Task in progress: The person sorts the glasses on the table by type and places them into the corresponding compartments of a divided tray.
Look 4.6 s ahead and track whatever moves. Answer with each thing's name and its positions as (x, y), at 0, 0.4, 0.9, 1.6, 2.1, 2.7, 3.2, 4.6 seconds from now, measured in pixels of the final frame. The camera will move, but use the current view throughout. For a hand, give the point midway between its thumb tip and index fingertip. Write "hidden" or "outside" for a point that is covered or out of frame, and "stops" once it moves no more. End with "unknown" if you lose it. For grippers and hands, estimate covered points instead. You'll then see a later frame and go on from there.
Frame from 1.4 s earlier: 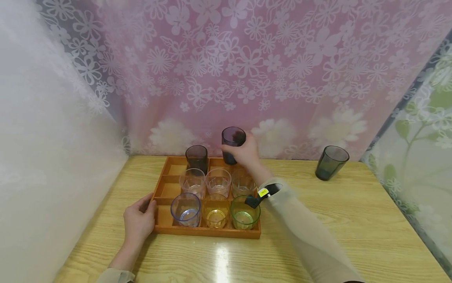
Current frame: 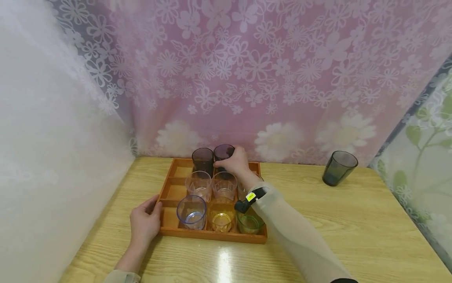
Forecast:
right hand: (225, 157) (226, 158) (226, 155) (243, 155) (262, 160) (297, 167) (325, 166) (345, 162)

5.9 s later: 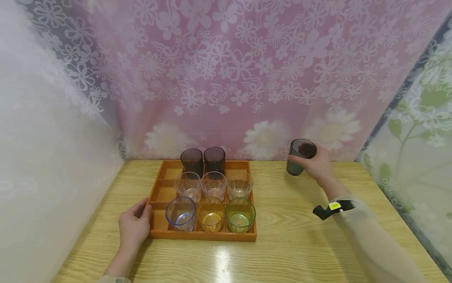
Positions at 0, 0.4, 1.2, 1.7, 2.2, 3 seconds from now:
dark gray glass: (300, 156) (282, 155) (254, 152) (240, 155) (237, 159) (237, 162)
right hand: (299, 151) (281, 150) (252, 148) (236, 152) (234, 157) (235, 161)

